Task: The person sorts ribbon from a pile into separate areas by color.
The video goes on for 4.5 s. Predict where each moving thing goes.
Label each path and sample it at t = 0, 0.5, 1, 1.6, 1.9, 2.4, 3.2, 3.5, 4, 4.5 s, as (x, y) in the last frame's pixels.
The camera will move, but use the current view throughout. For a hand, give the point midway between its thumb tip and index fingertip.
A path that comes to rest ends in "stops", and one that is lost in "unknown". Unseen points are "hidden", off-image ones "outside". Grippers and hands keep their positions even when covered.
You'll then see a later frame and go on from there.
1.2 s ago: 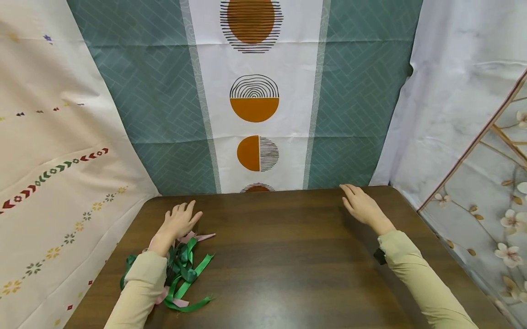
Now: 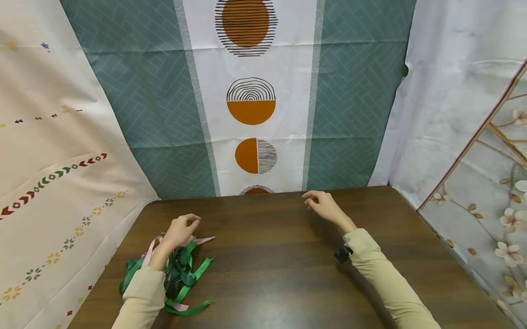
bright green satin ribbon: (187, 276) (187, 276) (188, 269) (193, 261) (195, 256) (201, 258) (205, 255) (193, 245) (182, 232) (184, 222)
left hand: (196, 221) (192, 230) (187, 251) (195, 244) (196, 239) (203, 244) (198, 246) (183, 244) (156, 234) (148, 224)
right hand: (302, 199) (286, 206) (281, 213) (262, 228) (253, 231) (221, 233) (200, 246) (195, 244) (201, 233) (214, 223)

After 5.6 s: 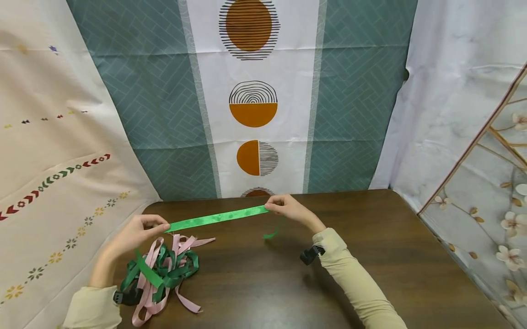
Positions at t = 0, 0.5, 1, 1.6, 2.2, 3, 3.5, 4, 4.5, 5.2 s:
bright green satin ribbon: (212, 218) (232, 218) (242, 219) (261, 220) (268, 220) (274, 221) (278, 217) (282, 215) (284, 213) (285, 218)
left hand: (166, 229) (172, 230) (174, 230) (182, 231) (185, 231) (184, 233) (185, 227) (186, 222) (187, 222) (190, 225)
right hand: (264, 210) (290, 206) (311, 207) (337, 208) (350, 209) (364, 206) (371, 205) (374, 205) (377, 205) (379, 213)

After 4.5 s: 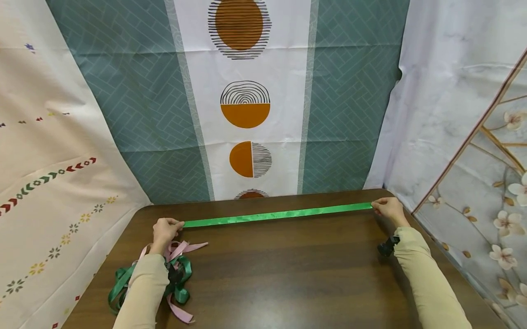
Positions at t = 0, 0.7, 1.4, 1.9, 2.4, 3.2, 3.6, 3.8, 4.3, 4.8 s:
left hand: (179, 226) (182, 229) (178, 231) (178, 231) (170, 226) (176, 232) (175, 249) (173, 253) (176, 259) (174, 259)
right hand: (371, 205) (374, 213) (372, 215) (374, 214) (376, 209) (352, 191) (338, 192) (329, 194) (298, 205) (267, 223)

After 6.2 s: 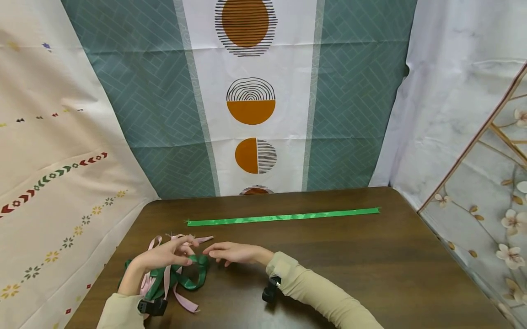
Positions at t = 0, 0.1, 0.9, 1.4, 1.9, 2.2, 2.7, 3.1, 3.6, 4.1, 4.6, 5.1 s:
dark green satin ribbon: (196, 263) (195, 263) (182, 259) (175, 250) (179, 239) (188, 230) (200, 220) (211, 217) (221, 216) (237, 218) (250, 218) (264, 223)
left hand: (191, 254) (190, 253) (178, 253) (154, 263) (148, 257) (143, 255) (142, 252) (141, 249) (145, 248) (152, 246) (156, 239) (172, 234)
right hand: (204, 254) (200, 258) (197, 258) (208, 239) (224, 219) (239, 206) (262, 192) (282, 188) (297, 187) (319, 192) (341, 200) (350, 208)

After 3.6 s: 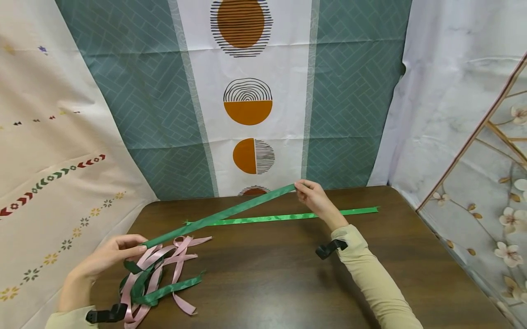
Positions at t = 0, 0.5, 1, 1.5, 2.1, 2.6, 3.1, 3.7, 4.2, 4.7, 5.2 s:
dark green satin ribbon: (218, 217) (235, 219) (248, 219) (261, 223) (270, 225) (273, 226) (274, 226) (274, 226) (275, 225) (270, 228) (269, 229)
left hand: (142, 249) (149, 247) (154, 240) (170, 235) (179, 236) (185, 234) (189, 234) (191, 234) (190, 234) (167, 228) (176, 230)
right hand: (294, 187) (317, 192) (339, 199) (348, 207) (357, 215) (359, 220) (359, 221) (360, 221) stops

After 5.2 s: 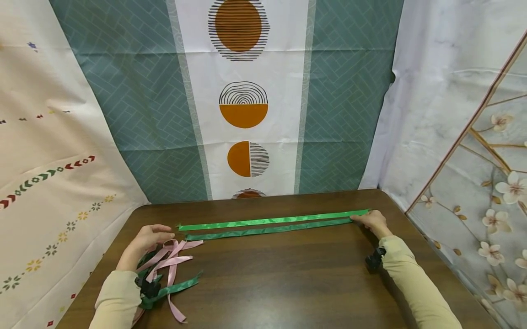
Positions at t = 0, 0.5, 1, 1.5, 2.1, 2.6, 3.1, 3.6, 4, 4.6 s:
dark green satin ribbon: (163, 292) (163, 292) (163, 292) (163, 292) (163, 292) (163, 292) (149, 288) (131, 284) (146, 272) (182, 273)
left hand: (168, 234) (156, 226) (177, 239) (174, 231) (142, 255) (144, 262) unknown
right hand: (356, 221) (359, 222) (356, 213) (336, 207) (316, 211) (287, 233) (270, 235) (250, 237) (229, 241) (188, 250)

